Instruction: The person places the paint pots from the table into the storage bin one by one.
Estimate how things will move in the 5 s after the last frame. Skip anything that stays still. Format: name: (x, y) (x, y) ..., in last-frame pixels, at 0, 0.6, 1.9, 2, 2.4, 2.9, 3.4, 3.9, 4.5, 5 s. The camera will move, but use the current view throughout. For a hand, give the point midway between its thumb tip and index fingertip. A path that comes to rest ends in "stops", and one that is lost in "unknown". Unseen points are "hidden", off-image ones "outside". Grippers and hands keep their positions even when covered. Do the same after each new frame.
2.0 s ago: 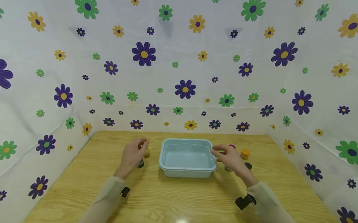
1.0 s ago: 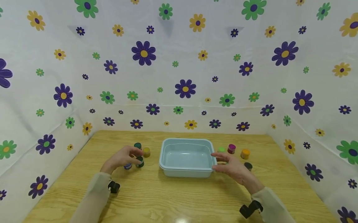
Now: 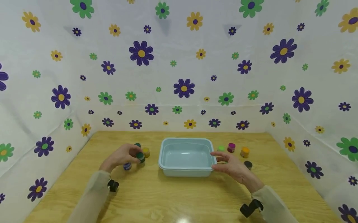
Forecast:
dark green paint pot: (140, 157) (148, 148) (172, 143) (174, 143) (182, 146) (191, 148) (196, 153) (198, 151) stops
left hand: (144, 155) (152, 146) (175, 142) (177, 141) (185, 144) (194, 147) (198, 153) stops

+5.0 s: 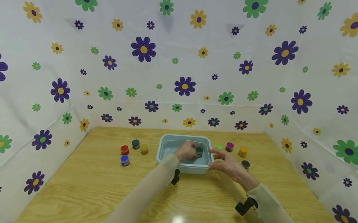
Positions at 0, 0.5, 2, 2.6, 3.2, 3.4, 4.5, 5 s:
left hand: (198, 152) (198, 151) (186, 140) (166, 136) (154, 141) (153, 142) (150, 147) (149, 144)

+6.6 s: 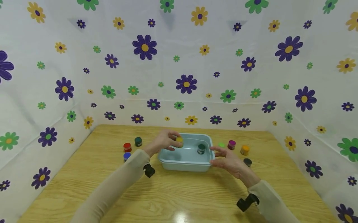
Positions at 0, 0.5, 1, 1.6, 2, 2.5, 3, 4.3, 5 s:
ochre yellow paint pot: (180, 141) (191, 149) (198, 153) (200, 154) stops
left hand: (183, 140) (195, 148) (200, 151) (201, 152) (201, 154) (201, 154) (200, 153) (186, 139) (163, 136)

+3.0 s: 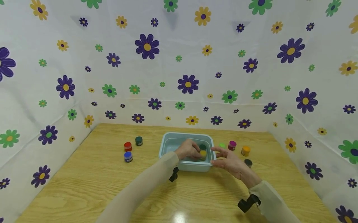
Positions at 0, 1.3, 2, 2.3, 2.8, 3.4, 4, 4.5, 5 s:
dark teal paint pot: (139, 141) (139, 141) (139, 141) (139, 141) (139, 141) (139, 141) (139, 141) (141, 134) (149, 130)
left hand: (201, 153) (187, 139) (165, 136) (152, 135) (143, 134) (143, 136) (143, 138) (146, 132) (154, 129)

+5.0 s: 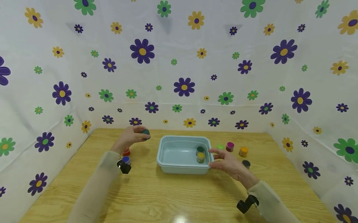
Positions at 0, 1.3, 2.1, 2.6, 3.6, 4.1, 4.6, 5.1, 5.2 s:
dark teal paint pot: (145, 134) (172, 139) (182, 145) (188, 147) (191, 150) stops
left hand: (151, 133) (176, 139) (186, 144) (191, 145) (194, 149) stops

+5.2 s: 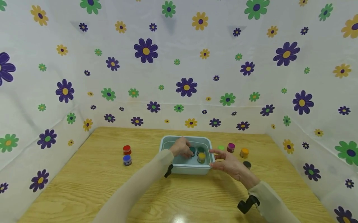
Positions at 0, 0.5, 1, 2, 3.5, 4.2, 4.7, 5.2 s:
left hand: (193, 149) (192, 148) (193, 147) (184, 139) (147, 141) (134, 152) (133, 157) (134, 158)

